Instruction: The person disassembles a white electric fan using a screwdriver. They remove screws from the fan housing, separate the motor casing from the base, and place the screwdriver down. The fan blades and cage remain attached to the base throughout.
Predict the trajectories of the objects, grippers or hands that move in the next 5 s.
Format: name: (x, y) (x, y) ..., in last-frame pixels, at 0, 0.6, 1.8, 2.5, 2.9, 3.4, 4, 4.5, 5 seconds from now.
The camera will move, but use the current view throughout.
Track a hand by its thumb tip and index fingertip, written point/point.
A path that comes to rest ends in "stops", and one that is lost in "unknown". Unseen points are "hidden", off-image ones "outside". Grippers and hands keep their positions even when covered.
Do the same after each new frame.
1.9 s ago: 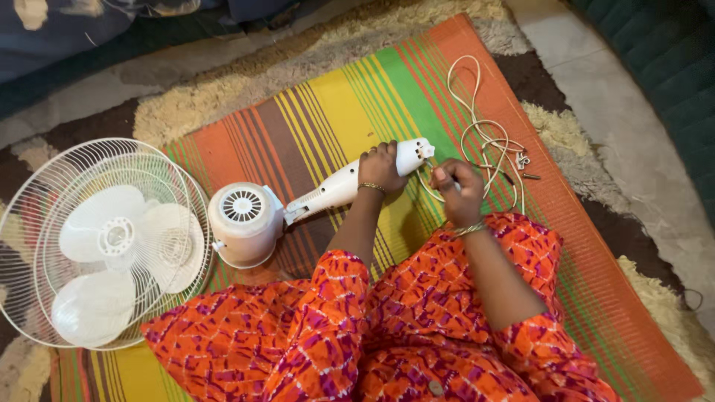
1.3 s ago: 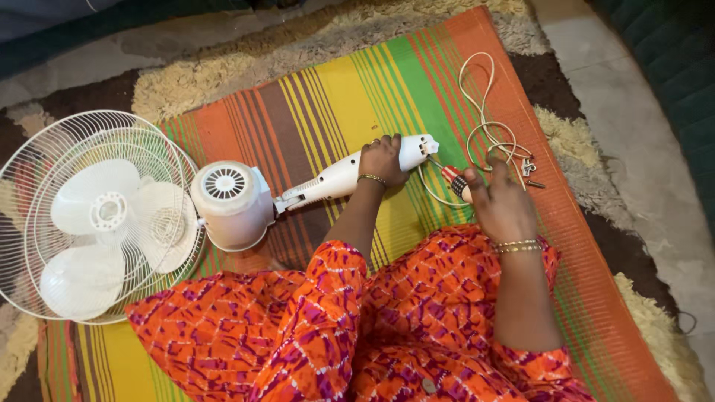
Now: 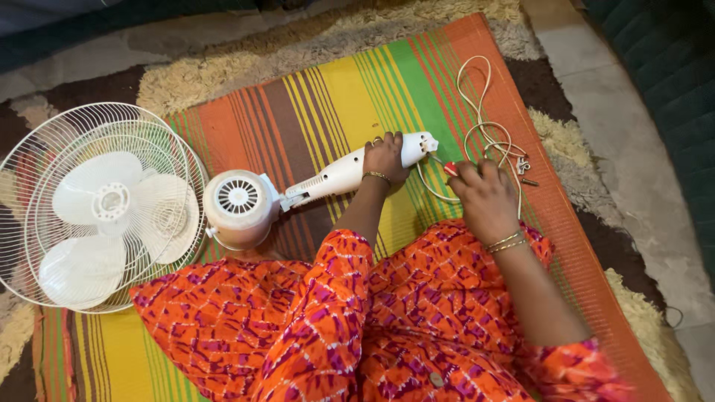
red-handled screwdriver: (450, 169) (469, 167) (454, 178) (446, 169) (465, 174) (457, 152) (458, 162) (452, 173) (451, 169)
right hand: (463, 192)/(454, 181) (472, 180)/(484, 165) (452, 187)/(472, 187) (462, 187)/(463, 174) (467, 184)/(498, 180) (449, 169)/(464, 117) (462, 173)/(472, 144) (462, 199)/(445, 185) (469, 191)/(463, 172)

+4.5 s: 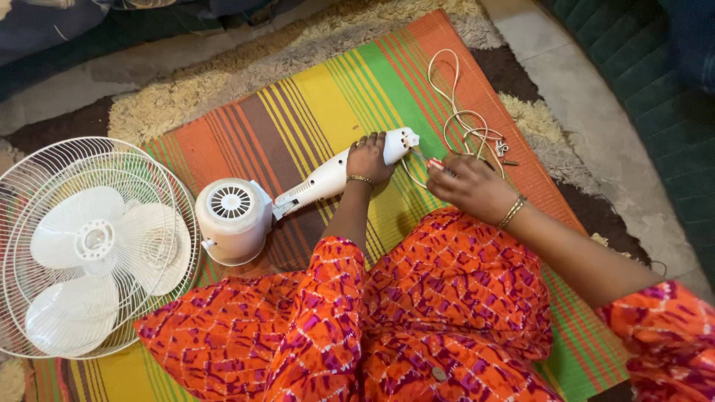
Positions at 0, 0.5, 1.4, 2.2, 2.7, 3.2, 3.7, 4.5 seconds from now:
white fan motor and column housing: (313, 189) (312, 187) (313, 187) (317, 189) (317, 188) (315, 192) (292, 189) (292, 192)
red-handled screwdriver: (435, 165) (433, 162) (439, 131) (445, 134) (445, 134) (441, 131) (467, 132) (388, 185)
left hand: (389, 166)/(382, 132) (389, 167)/(381, 132) (393, 169)/(383, 134) (408, 166)/(392, 132) (410, 162)/(392, 134) (403, 170)/(393, 134) (357, 190)/(339, 149) (357, 192)/(342, 152)
right hand: (447, 190)/(429, 178) (453, 181)/(445, 164) (448, 149)/(454, 138) (416, 158)/(415, 144) (421, 156)/(417, 139) (441, 160)/(459, 146) (487, 139)/(503, 128) (392, 191)/(399, 174)

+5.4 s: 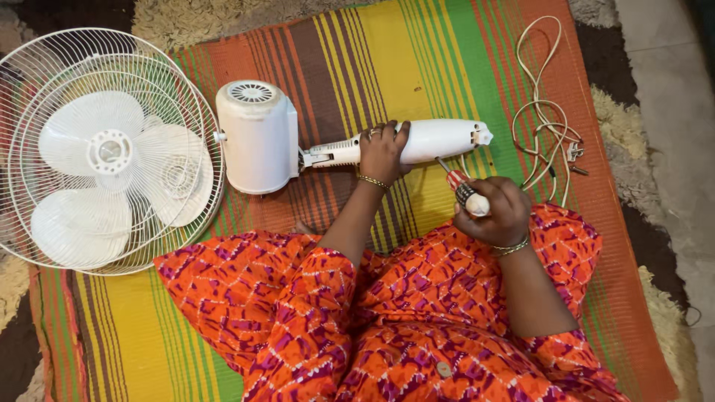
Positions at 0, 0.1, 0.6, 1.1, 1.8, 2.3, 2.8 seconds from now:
red-handled screwdriver: (458, 182) (453, 179) (448, 166) (444, 165) (440, 147) (439, 160) (436, 163)
right hand: (462, 199)/(474, 184) (456, 197)/(468, 182) (445, 170)/(471, 165) (449, 180)/(454, 161) (425, 166)/(473, 147) (457, 178)/(441, 165) (452, 179)/(441, 171)

